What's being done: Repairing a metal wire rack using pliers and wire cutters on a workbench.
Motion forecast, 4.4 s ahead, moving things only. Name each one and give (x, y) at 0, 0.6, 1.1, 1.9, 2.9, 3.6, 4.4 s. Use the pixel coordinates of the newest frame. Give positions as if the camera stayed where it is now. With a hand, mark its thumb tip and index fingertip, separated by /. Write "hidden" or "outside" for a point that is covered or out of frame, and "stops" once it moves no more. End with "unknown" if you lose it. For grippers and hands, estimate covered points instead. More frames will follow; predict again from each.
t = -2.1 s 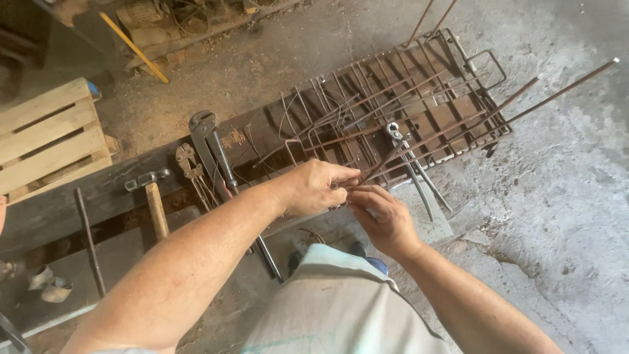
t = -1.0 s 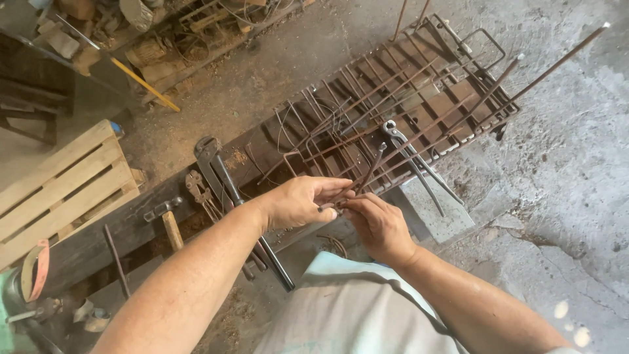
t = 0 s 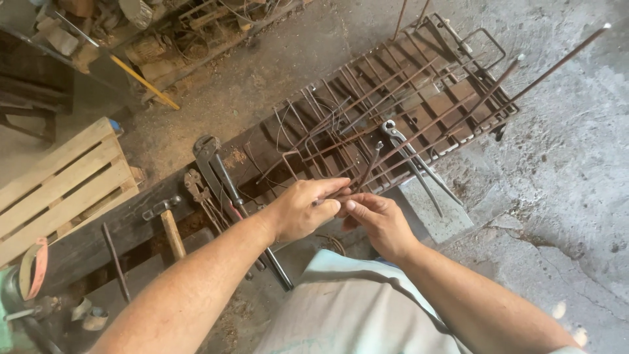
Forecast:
silver end-cutting pincers: (411, 160) (408, 157) (443, 223) (392, 232) (392, 220) stops
short bent rusty metal rod: (362, 180) (361, 178) (362, 178) (357, 174) (357, 173) (348, 179) (349, 179)
left hand: (339, 201)/(349, 181) (337, 206)/(348, 183) (335, 206)/(347, 180) (333, 204)/(340, 181) (330, 205)/(339, 184) (329, 207)/(325, 216) (333, 207)/(316, 216)
right hand: (346, 203)/(339, 203) (425, 204)/(434, 178) (459, 266)/(456, 253) (414, 249)/(392, 223) (413, 234)/(392, 206) (411, 236)/(388, 207) (411, 237)/(394, 206)

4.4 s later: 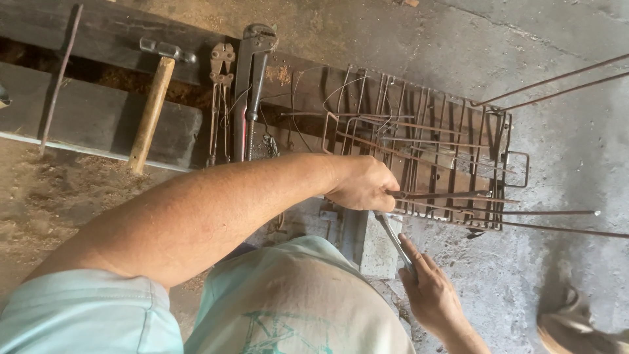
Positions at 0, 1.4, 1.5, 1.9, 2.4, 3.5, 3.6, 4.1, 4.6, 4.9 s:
silver end-cutting pincers: (396, 244) (353, 236) (352, 234) (350, 229) (372, 250) (375, 249) (375, 247) (383, 250) (384, 253) (366, 238)
left hand: (391, 205)/(370, 200) (402, 209)/(409, 192) (403, 212)/(411, 193) (399, 211)/(410, 195) (402, 208)/(411, 193) (393, 202)/(402, 189) stops
right hand: (402, 268)/(403, 234) (350, 244)/(352, 245) (349, 245)/(351, 245) (347, 245)/(351, 241) (367, 276)/(371, 287) (362, 285)/(383, 279) (368, 287)/(379, 263) (377, 293)/(370, 247) (375, 274)/(365, 263) (355, 248)/(360, 266)

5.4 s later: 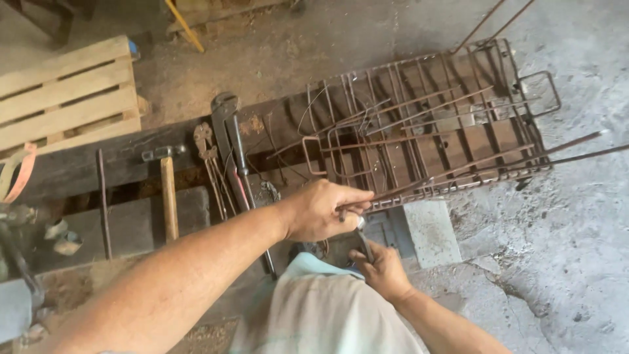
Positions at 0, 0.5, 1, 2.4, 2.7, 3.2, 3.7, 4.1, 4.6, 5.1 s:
silver end-cutting pincers: (365, 246) (364, 242) (358, 243) (357, 245) (372, 265) (367, 257) (370, 259) (372, 267) (378, 266) (374, 261)
short bent rusty metal rod: (389, 196) (374, 193) (370, 191) (359, 189) (381, 190) (398, 186) (411, 183) (416, 190) (422, 182) (428, 183)
left hand: (358, 220)/(372, 193) (355, 225)/(374, 194) (412, 208)/(409, 198) (418, 197)/(415, 207) (411, 196)/(414, 204) (405, 196)/(397, 204) (406, 197)/(393, 202) (408, 201)/(393, 205) (411, 200)/(399, 205) (416, 208)/(408, 208)
right hand: (353, 252)/(366, 263) (355, 254)/(359, 262) (352, 255)/(360, 264) (350, 261)/(359, 258) (362, 281)/(361, 297) (357, 301)/(377, 257) (369, 290)/(364, 275) (372, 282)/(359, 292) (378, 285)/(368, 293) (373, 285)/(368, 293)

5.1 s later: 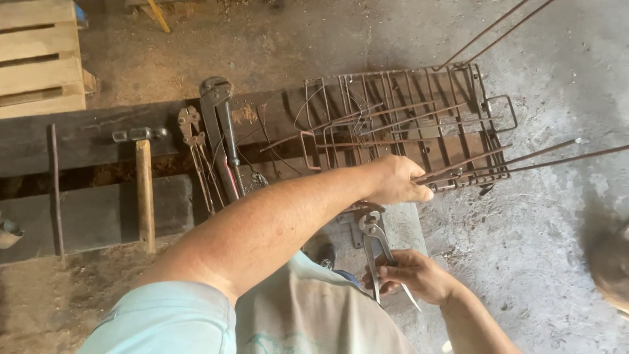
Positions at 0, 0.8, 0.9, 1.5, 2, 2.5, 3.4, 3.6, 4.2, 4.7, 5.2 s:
silver end-cutting pincers: (380, 251) (374, 278) (357, 273) (255, 240) (242, 244) (247, 248) (249, 248) (253, 248) (248, 251) (243, 253) (242, 250)
short bent rusty metal rod: (416, 182) (400, 189) (400, 189) (400, 189) (400, 195) (404, 199) (401, 200) (400, 201) (399, 198) (402, 200) (393, 199)
left hand: (431, 198)/(419, 200) (318, 203)/(325, 196) (327, 255)/(336, 230) (262, 251)/(282, 249) (254, 242)/(266, 264) (259, 246)/(261, 274) (262, 245)/(260, 276) (265, 246)/(264, 276) (258, 252)/(259, 275) (255, 252)/(256, 276) (252, 250)/(253, 273)
right hand: (381, 273)/(375, 281) (381, 293)/(377, 286) (371, 288)/(367, 285) (376, 237)/(376, 218) (357, 209)/(358, 187) (354, 214)/(356, 193) (346, 206)/(355, 192) (352, 208)/(357, 189) (354, 206)/(354, 193) (362, 210)/(360, 199) (357, 217)/(359, 197)

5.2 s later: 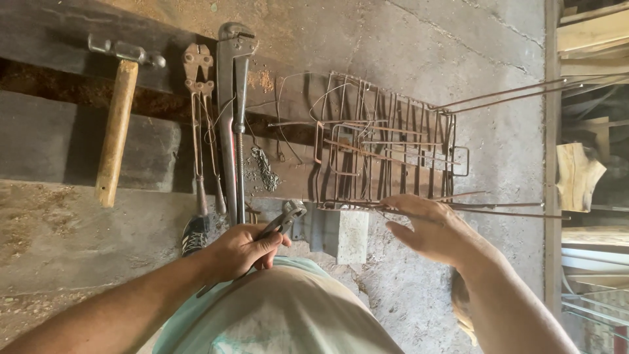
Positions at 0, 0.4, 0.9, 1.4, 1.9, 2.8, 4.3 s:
silver end-cutting pincers: (269, 232) (277, 229) (282, 224) (289, 224) (385, 272) (367, 248) (367, 237)
left hand: (283, 235)/(277, 258) (290, 233)/(281, 257) (296, 227)/(285, 255) (296, 232)/(297, 247) (409, 274)/(417, 274) (369, 241)/(361, 251) (370, 215)/(368, 232)
right hand: (388, 226)/(385, 206) (389, 220)/(388, 203) (388, 219)/(386, 205) (403, 241)/(405, 226) (369, 288)/(356, 242) (353, 272)/(346, 247) (337, 257)/(346, 222)

